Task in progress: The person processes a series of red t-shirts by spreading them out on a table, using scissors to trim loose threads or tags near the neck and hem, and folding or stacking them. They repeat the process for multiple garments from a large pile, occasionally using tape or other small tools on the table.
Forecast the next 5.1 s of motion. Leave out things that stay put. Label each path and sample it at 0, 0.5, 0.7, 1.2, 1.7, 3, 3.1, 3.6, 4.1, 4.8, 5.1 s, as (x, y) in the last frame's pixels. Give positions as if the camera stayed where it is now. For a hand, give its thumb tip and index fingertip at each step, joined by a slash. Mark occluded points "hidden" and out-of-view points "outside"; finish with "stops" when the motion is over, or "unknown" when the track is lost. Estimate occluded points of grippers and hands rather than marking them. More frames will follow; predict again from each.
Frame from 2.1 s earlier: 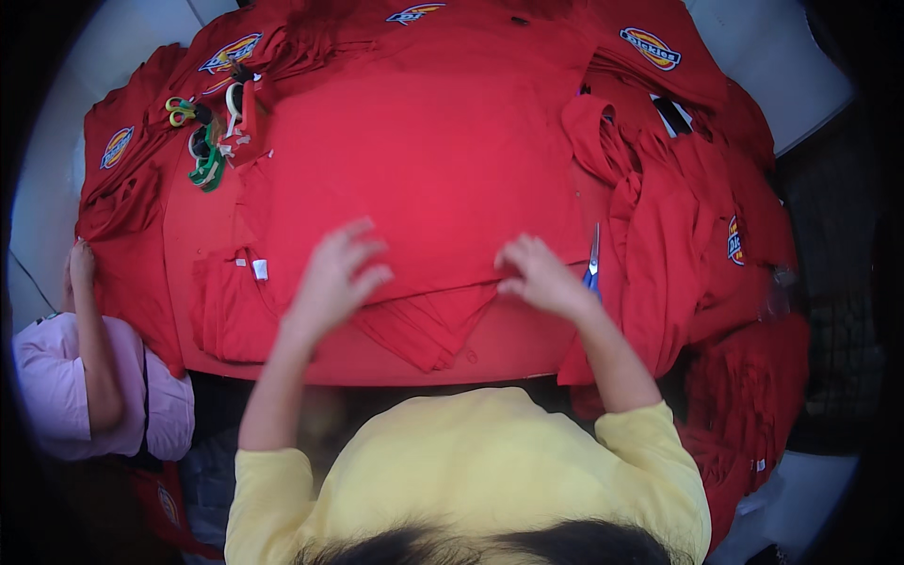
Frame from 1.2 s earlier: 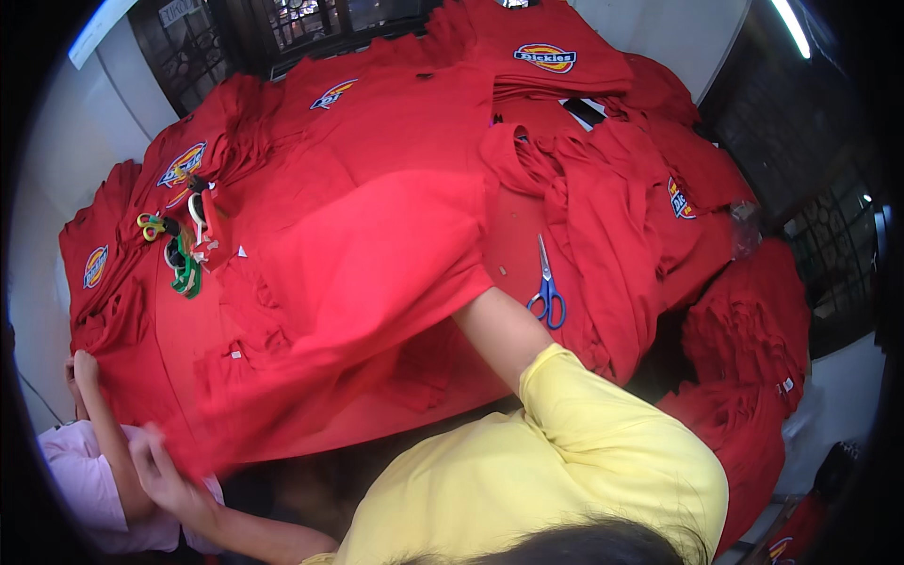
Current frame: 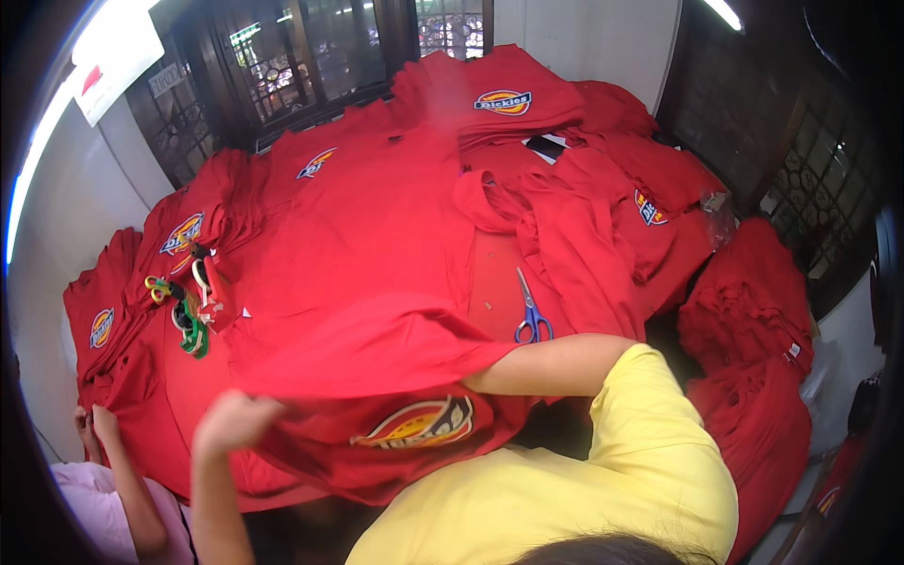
red t-shirt with logo: (381, 388) (339, 317) (205, 270) (583, 256) (579, 269) (519, 261) stops
red t-shirt with logo: (367, 233) (367, 233) (367, 233) (367, 233) (367, 233) (367, 233) (367, 233) (338, 286) (335, 282) stops
blue-handled scissors: (531, 311) (531, 311) (531, 311) (531, 311) (531, 311) (531, 311) (515, 307) (522, 319) (416, 394) stops
left hand: (279, 424)/(284, 404) (150, 403)/(139, 376) unknown
right hand: (365, 401)/(363, 383) (508, 76)/(447, 56) (360, 39)/(337, 16) (767, 76)/(776, 76) (574, 132)/(578, 141) (501, 263)/(507, 255) (504, 314)/(510, 302) (527, 330)/(523, 312) (443, 413)/(424, 379) stops

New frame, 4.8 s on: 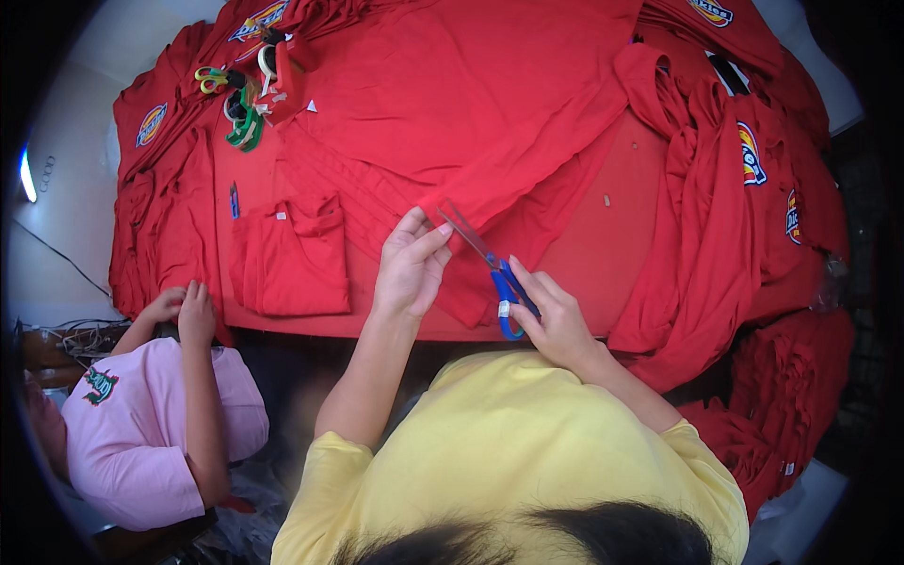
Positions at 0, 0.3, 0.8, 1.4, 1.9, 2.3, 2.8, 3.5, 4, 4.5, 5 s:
red t-shirt with logo: (466, 92) (465, 93) (463, 93) (468, 93) (471, 100) (481, 97) (482, 94) (462, 82) (449, 76) (442, 62) (443, 60)
blue-handled scissors: (496, 268) (503, 271) (503, 265) (508, 266) (523, 264) (524, 277) (521, 270) (479, 237) (453, 211) (438, 185) (428, 170)
left hand: (444, 227)/(442, 197) (446, 223)/(446, 198) (459, 235)/(457, 203) (460, 240)/(456, 206) (460, 237)/(461, 211) (474, 251)/(468, 221) (475, 246)/(466, 212) (449, 223)/(441, 186) (434, 209)/(418, 167) (415, 189)/(408, 156) (405, 177)/(396, 146)
right hand: (510, 310)/(516, 258) (518, 309)/(519, 263) (519, 306)/(520, 258) (531, 306)/(526, 262) (551, 284)/(526, 265) (548, 306)/(535, 269) (545, 304)/(535, 265) (516, 273)/(505, 228) (497, 248)/(483, 208) (485, 234)/(472, 192) (479, 223)/(466, 180)

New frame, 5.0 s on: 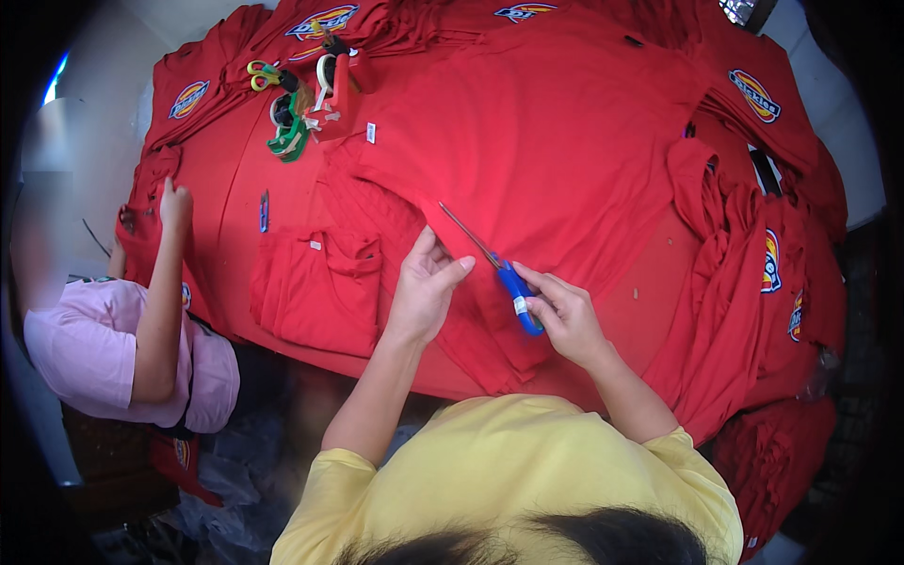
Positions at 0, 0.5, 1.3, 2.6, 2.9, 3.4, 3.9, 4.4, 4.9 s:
red t-shirt with logo: (537, 153) (536, 155) (523, 188) (481, 207) (464, 244) (511, 255) (502, 261) (505, 262) (509, 247)
blue-handled scissors: (503, 270) (499, 267) (557, 317) (663, 311) stops
left hand: (464, 251)/(457, 213) (455, 247)/(445, 208) (417, 250)/(431, 242) (216, 214)/(208, 208) (206, 251)/(213, 234) (324, 304)/(331, 282) (320, 270)/(332, 289) (330, 279)/(335, 292) (229, 236)/(235, 229)
right hand: (523, 307)/(519, 263) (519, 302)/(513, 260) (560, 353)/(566, 313) (489, 380)/(481, 358) (533, 403)/(534, 396) (685, 259)/(678, 263) (675, 251)/(664, 254) (670, 258)/(663, 259) (761, 221)/(758, 213)

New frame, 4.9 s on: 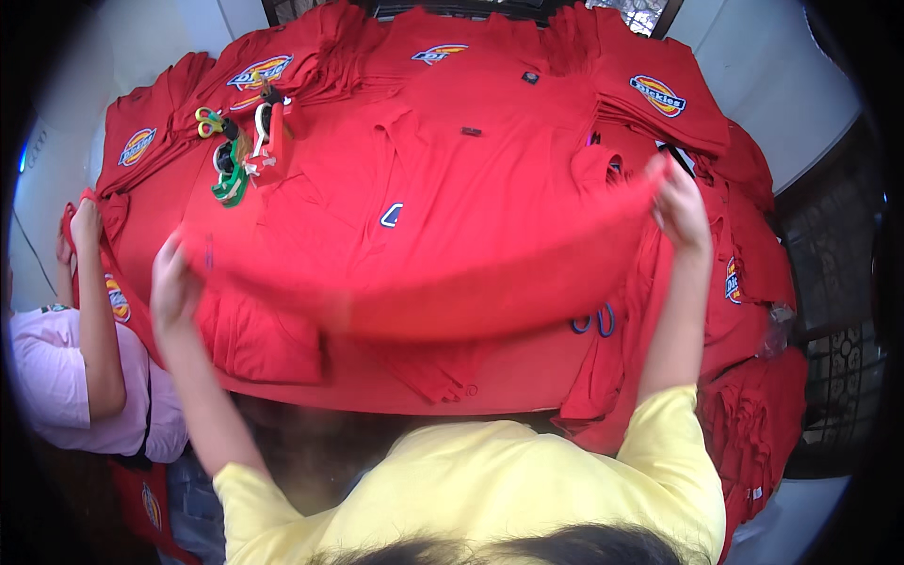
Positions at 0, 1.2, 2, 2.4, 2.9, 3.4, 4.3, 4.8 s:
red t-shirt with logo: (438, 268) (454, 193) (673, 370) (765, 199) (747, 151) (747, 151) hidden hidden
red t-shirt with logo: hidden (488, 171) (488, 171) (488, 171) (488, 171) (488, 171) (488, 171) (447, 228)
left hand: (189, 266)/(193, 261) (316, 235)/(311, 236) (641, 274)/(620, 200) (787, 111)/(780, 100) (731, 236)/(729, 223) (400, 259)/(380, 245) (444, 357)/(427, 362) (423, 328)/(417, 341)
right hand: (661, 196)/(659, 191) (587, 214)/(596, 208) (844, 361)/(848, 348) (862, 210)/(861, 205) (792, 208)/(797, 204) (673, 247)/(668, 234) (529, 193)/(529, 183) (593, 388)/(594, 384)

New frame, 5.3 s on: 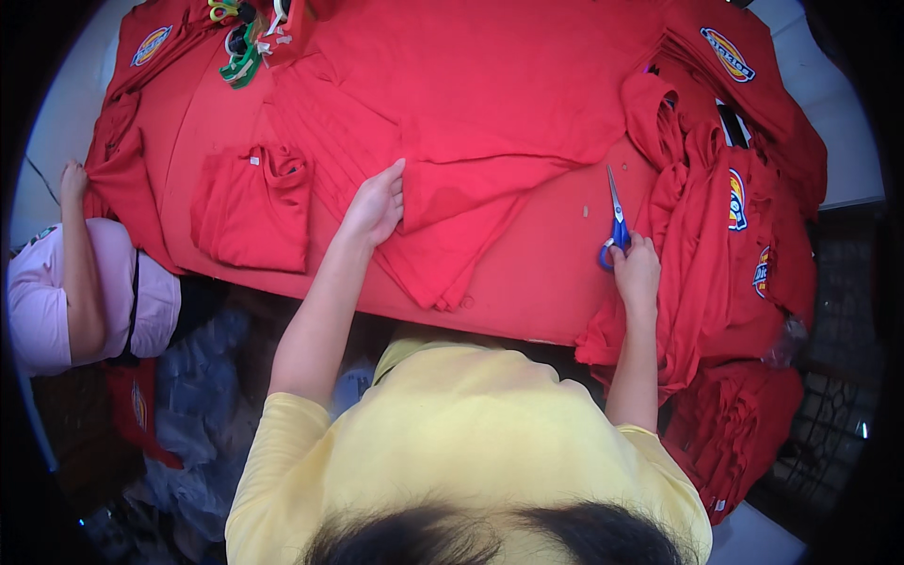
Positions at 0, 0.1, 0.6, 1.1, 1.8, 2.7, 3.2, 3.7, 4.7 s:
blue-handled scissors: (619, 223) (617, 220) (466, 262) (464, 267) (471, 264) (470, 260) (461, 248) (451, 235) (423, 199)
left hand: (401, 159)/(419, 164) (405, 146)/(423, 149) (424, 200)/(434, 180) (433, 212)/(440, 185) (437, 213)/(443, 186) (438, 229)/(438, 195) (426, 223)/(426, 187) (418, 217)/(417, 178) (391, 180)/(390, 148)
right hand: (616, 246)/(632, 232) (616, 244)/(625, 232) (475, 305)/(490, 257) (469, 307)/(485, 255) (481, 306)/(485, 262) (483, 302)/(486, 255) (476, 286)/(476, 242) (466, 277)/(468, 230) (441, 237)/(441, 198)

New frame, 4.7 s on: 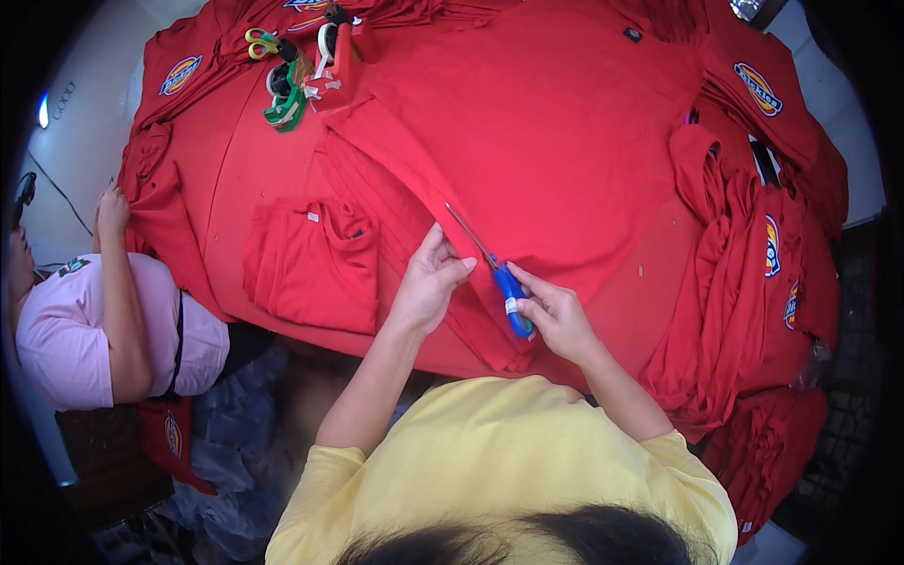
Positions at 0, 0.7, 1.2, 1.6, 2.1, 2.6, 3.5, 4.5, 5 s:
red t-shirt with logo: (530, 148) (526, 141) (528, 137) (528, 137) (524, 137) (518, 148) (518, 166) (611, 198) (684, 198)
blue-handled scissors: (499, 271) (493, 261) (485, 250) (479, 241) (481, 262) (501, 238) (661, 259) (718, 363) hidden
left hand: (468, 252)/(462, 216) (453, 234)/(451, 200) (444, 218)/(438, 181) (434, 211)/(429, 175) (425, 233)/(413, 191) (458, 266)/(447, 218) (394, 217)/(396, 206) (555, 325)/(538, 255) (404, 171)/(394, 154)
right hand: (515, 306)/(512, 266) (508, 297)/(505, 262) (505, 284)/(500, 241) (502, 280)/(494, 235) (504, 304)/(497, 249) (511, 281)/(508, 231) (654, 285)/(664, 264) (710, 112)/(699, 73) (666, 340)/(657, 328)

